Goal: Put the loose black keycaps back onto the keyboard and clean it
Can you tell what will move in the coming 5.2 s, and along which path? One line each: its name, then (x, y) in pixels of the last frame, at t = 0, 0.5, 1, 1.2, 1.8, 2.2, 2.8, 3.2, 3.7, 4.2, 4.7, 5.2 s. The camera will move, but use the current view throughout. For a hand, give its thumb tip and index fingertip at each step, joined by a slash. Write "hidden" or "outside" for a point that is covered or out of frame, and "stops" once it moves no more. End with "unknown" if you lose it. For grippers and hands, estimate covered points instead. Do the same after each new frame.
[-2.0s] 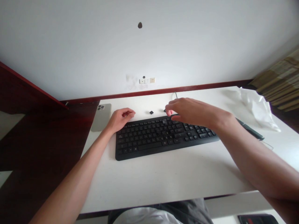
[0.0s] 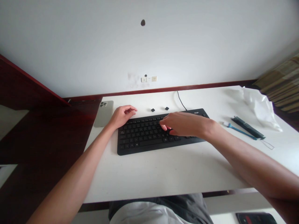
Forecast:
right hand: (173, 132)/(166, 132) (176, 127)/(169, 126) (177, 130)/(170, 129) (176, 129)/(170, 129) (174, 128)/(169, 129) (173, 129)/(169, 131) (173, 128)/(169, 131) (174, 124)/(172, 131) (172, 127)/(171, 125) (171, 126)/(170, 125) (176, 106)/(175, 107) (173, 105)/(167, 105)

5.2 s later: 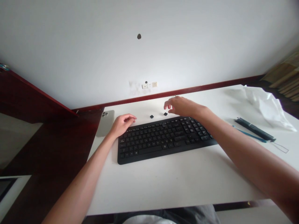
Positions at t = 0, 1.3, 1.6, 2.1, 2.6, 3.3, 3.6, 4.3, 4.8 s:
small black keycap: (152, 116) (152, 116) (154, 117) (165, 114) (170, 125) (165, 127) (159, 136) (159, 138) hidden
left hand: (134, 119)/(136, 120) (134, 119)/(137, 120) (134, 119)/(137, 120) (134, 119)/(137, 120) (134, 119)/(137, 120) (153, 131)/(153, 127) (159, 138)/(159, 137) (160, 141)/(158, 139) (149, 130)/(148, 130)
right hand: (171, 110)/(166, 110) (157, 114)/(150, 115) (156, 117)/(152, 119) (167, 117)/(168, 116) (171, 125)/(172, 125) (168, 127)/(166, 127) (161, 135)/(162, 137) (162, 139)/(167, 139) (175, 114)/(179, 114)

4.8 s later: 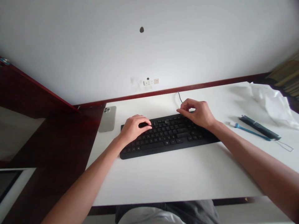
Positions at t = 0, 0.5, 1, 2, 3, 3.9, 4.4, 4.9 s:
left hand: (152, 127)/(151, 126) (152, 127)/(153, 123) (152, 126)/(153, 123) (154, 126)/(158, 120) (161, 130)/(161, 129) (161, 142)/(159, 142) (160, 144)/(158, 141) (155, 129)/(160, 125)
right hand: (178, 111)/(182, 111) (175, 117)/(178, 117) (175, 116)/(179, 117) (171, 120)/(169, 119) (167, 129)/(162, 127) (180, 112)/(177, 113) (179, 114)/(176, 115) (176, 116)/(174, 117)

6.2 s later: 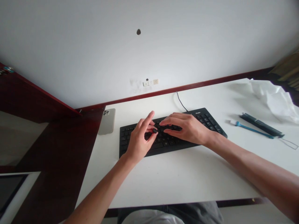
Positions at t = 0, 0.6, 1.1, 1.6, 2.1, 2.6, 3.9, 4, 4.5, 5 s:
small black keycap: (155, 131) (162, 133) (158, 128) (159, 130) (159, 130) (160, 131) (160, 131) (159, 130) (158, 130) (172, 121)
left hand: (156, 132)/(153, 113) (159, 136)/(157, 115) (159, 131)/(158, 125) (160, 131)/(158, 129) (157, 128)/(158, 130) (159, 130)/(161, 133) (161, 135)/(159, 128) (161, 135)/(160, 128) (161, 134)/(158, 126) (149, 123)/(149, 120)
right hand: (167, 130)/(160, 126) (167, 131)/(159, 130) (168, 127)/(159, 126) (163, 133)/(158, 128) (162, 131)/(158, 128) (162, 133)/(161, 129) (162, 131)/(157, 128) (162, 131)/(157, 128) (162, 135)/(161, 133) (175, 123)/(171, 120)

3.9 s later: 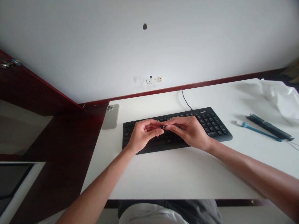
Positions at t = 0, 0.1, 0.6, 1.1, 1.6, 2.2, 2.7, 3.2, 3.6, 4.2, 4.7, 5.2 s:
small black keycap: (164, 128) (163, 127) (162, 127) (176, 119) (174, 121) (175, 121) (181, 110) (178, 112) (178, 110) (179, 108) stops
left hand: (165, 132)/(163, 125) (165, 132)/(163, 125) (165, 131)/(161, 123) (153, 119)/(153, 116) (132, 108)/(133, 108) (137, 109)/(139, 111) (138, 98)/(140, 100) (141, 99)/(142, 101) (142, 100)/(143, 102) stops
right hand: (166, 128)/(161, 125) (166, 127)/(161, 125) (166, 132)/(164, 130) (179, 120)/(175, 117) (179, 122)/(173, 121) (179, 122)/(173, 120) (184, 111)/(178, 103) (181, 113)/(176, 106) (181, 111)/(178, 107) (182, 109)/(180, 107) (181, 110)/(179, 111) (181, 108)/(178, 107)

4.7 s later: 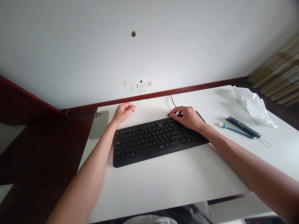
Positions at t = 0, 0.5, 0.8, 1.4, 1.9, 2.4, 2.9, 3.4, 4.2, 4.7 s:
dark green cleaning tool with wire keycap puller: (244, 127) (244, 127) (244, 127) (244, 127) (244, 127) (244, 127) (244, 127) (225, 121) (184, 109) (184, 109)
right hand: (172, 115)/(170, 116) (171, 112)/(168, 112) (170, 113)/(168, 113) (170, 112)/(168, 113) (174, 110)/(171, 110) (186, 104)/(184, 105) (241, 125)/(242, 121) unknown

